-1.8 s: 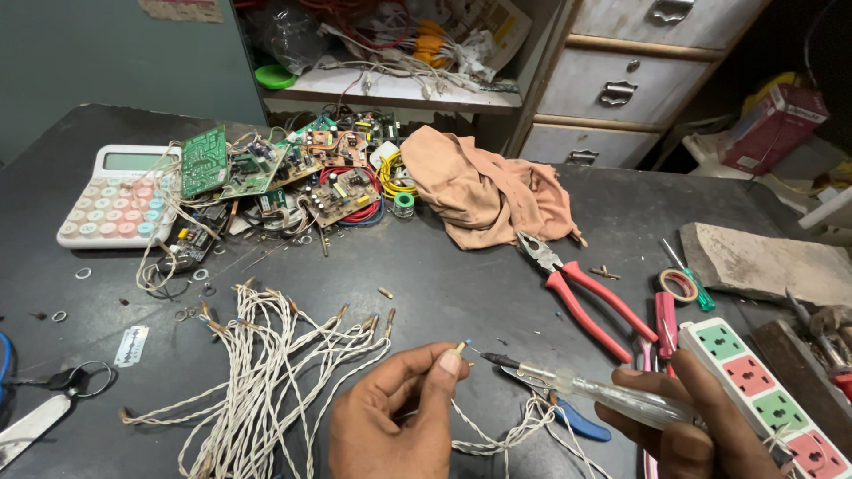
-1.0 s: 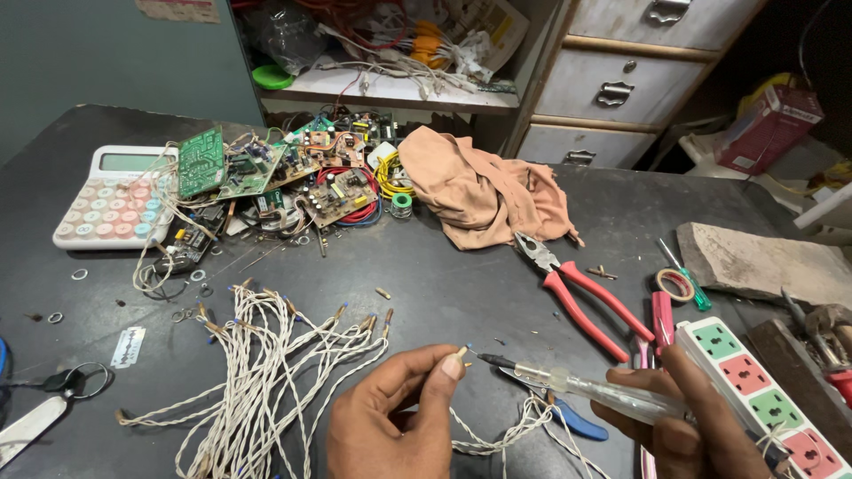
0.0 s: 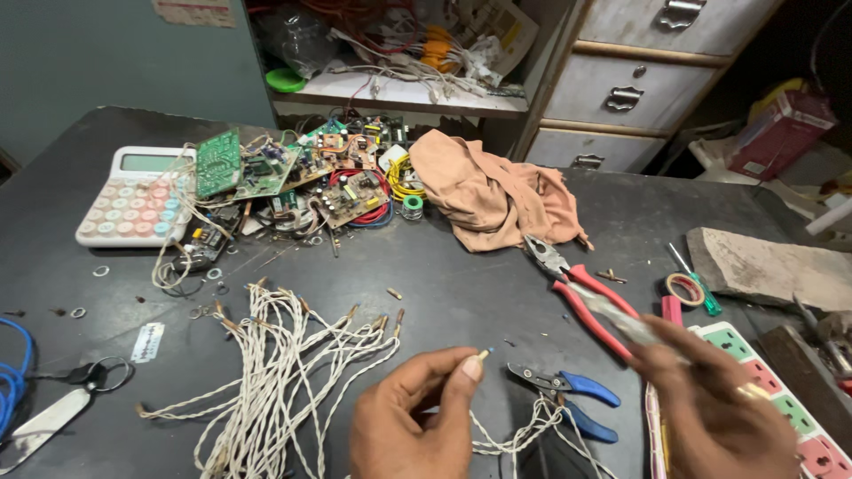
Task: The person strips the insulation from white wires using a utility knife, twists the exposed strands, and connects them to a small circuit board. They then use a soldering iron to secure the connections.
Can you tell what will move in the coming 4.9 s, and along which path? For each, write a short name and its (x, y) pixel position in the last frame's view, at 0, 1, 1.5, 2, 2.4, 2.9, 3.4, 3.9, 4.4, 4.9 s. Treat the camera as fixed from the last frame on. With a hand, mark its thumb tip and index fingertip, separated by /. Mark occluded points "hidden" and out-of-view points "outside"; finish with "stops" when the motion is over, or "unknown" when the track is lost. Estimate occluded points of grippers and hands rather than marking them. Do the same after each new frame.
clear tester screwdriver: (619, 319) (521, 305) stops
twisted white wire string with LEDs: (499, 432) (518, 418) (520, 421) (526, 394) (513, 386) (518, 386) (517, 401) (522, 387) (532, 395) (532, 401)
left hand: (474, 359)/(468, 349) (506, 394)/(518, 370) (518, 396)/(520, 375) (530, 402)/(519, 371) (513, 385)/(507, 353) (509, 380)/(506, 375) (507, 384)/(502, 362) (514, 414)/(514, 386) (518, 421)/(524, 391) (528, 392)/(522, 388)
right hand: (663, 357)/(668, 332) (559, 373)/(547, 352) (550, 379)/(542, 366) (564, 373)/(541, 377) (542, 393)/(523, 383) (549, 383)/(534, 381) (532, 391)/(537, 379) (547, 383)/(528, 381) (558, 373)/(527, 373) (558, 374)/(529, 369)

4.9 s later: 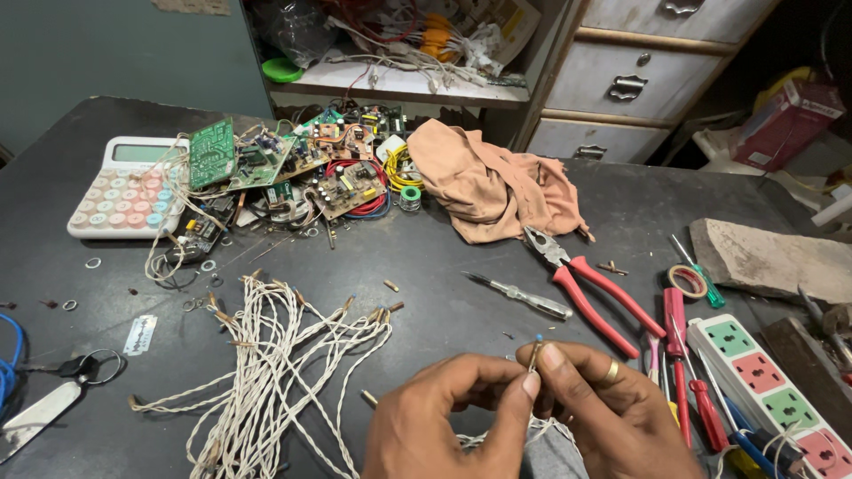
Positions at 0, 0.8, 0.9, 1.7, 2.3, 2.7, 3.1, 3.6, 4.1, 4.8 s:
twisted white wire string with LEDs: (532, 392) (522, 382) (518, 379) (509, 405) (521, 418) (518, 417) (521, 416) (520, 416) (521, 416) (511, 401)
left hand: (529, 383)/(522, 379) (519, 379)/(509, 376) (515, 373)/(508, 372) (501, 361)/(508, 365) (517, 369)/(528, 373) (516, 370)/(527, 373) (516, 370)/(527, 374) (516, 367)/(530, 373) (517, 370)/(530, 374) (494, 347)/(507, 354)
right hand: (559, 365)/(529, 360) (549, 371)/(519, 362) (545, 377)/(522, 365) (517, 405)/(520, 386) (530, 404)/(541, 391) (526, 406)/(536, 394) (519, 410)/(533, 393) (528, 401)/(541, 389) (527, 408)/(537, 395) (529, 384)/(529, 360)

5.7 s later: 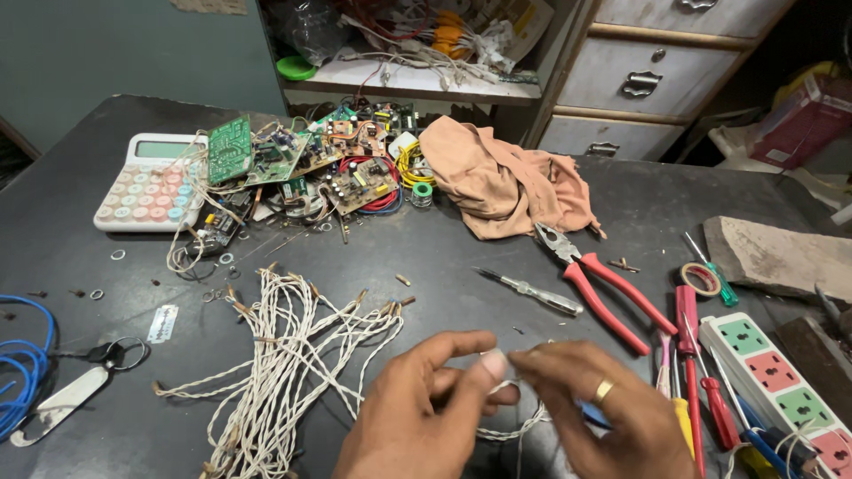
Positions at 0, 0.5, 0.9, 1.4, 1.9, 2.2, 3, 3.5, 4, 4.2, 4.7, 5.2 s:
twisted white wire string with LEDs: (513, 426) (494, 410) (492, 410) (439, 391) (438, 376) (461, 384) (485, 386) (503, 408) (506, 406) (510, 405) (524, 414) (523, 413)
left hand: (496, 371)/(488, 348) (462, 339)/(469, 344) (423, 395)/(439, 352) (351, 347)/(352, 329) (386, 370)/(378, 372) (422, 395)/(423, 393) (487, 374)/(492, 368) (494, 388)/(483, 398) (493, 400)/(489, 389) (502, 393)/(496, 375) (511, 414)/(501, 410) (520, 402)/(498, 372)
right hand: (536, 386)/(522, 355) (557, 377)/(540, 344) (584, 353)/(580, 319) (560, 355)/(555, 326) (505, 386)/(525, 320) (490, 397)/(493, 342) (492, 408)/(483, 402) (539, 373)/(538, 360) (549, 363)/(544, 354) (556, 370)/(550, 363) (555, 367)/(547, 369) (555, 362)/(547, 369)

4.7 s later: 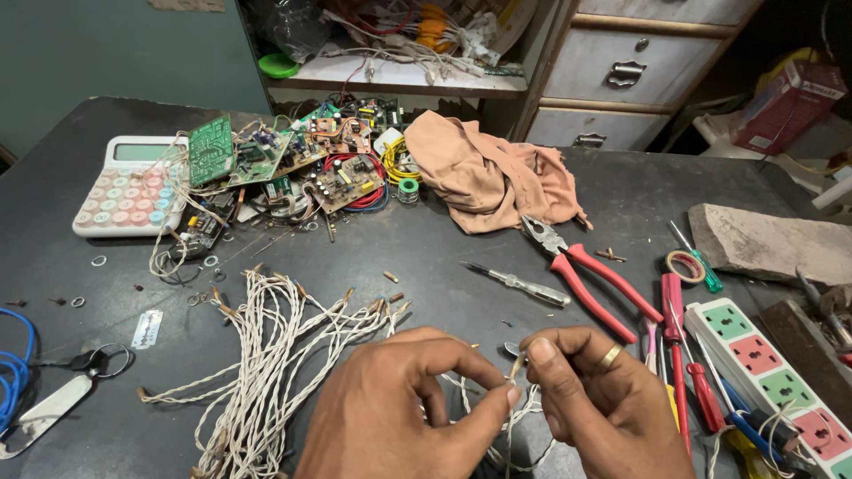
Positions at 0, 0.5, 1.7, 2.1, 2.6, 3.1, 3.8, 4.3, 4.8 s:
left hand: (498, 407)/(489, 403) (507, 395)/(484, 365) (482, 393)/(477, 353) (497, 383)/(487, 348) (491, 381)/(488, 355) (497, 375)/(487, 369) (498, 383)/(505, 357) (522, 374)/(487, 330) (514, 365)/(473, 308)
right hand: (542, 358)/(535, 361) (542, 353)/(535, 360) (539, 363)/(533, 355) (543, 361)/(535, 353) (526, 371)/(525, 347) (523, 376)/(527, 363) (534, 362)/(532, 367) stops

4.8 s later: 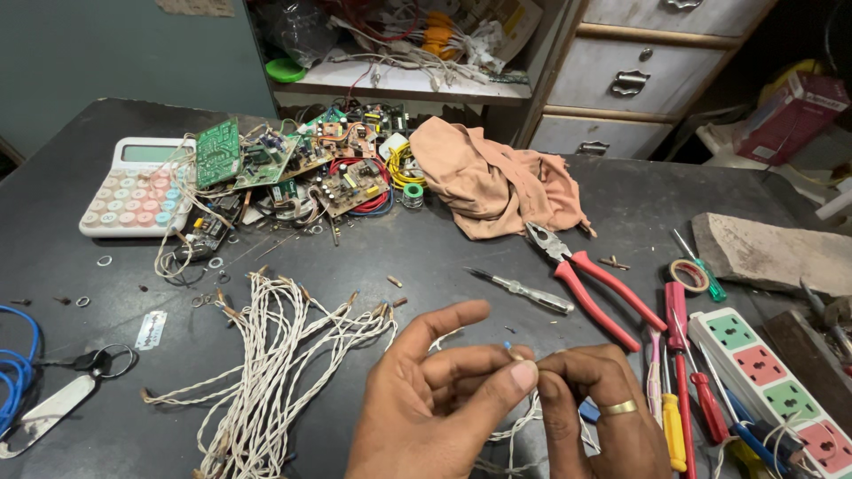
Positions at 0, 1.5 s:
right hand: (543, 376)/(549, 369) (539, 395)/(535, 386)

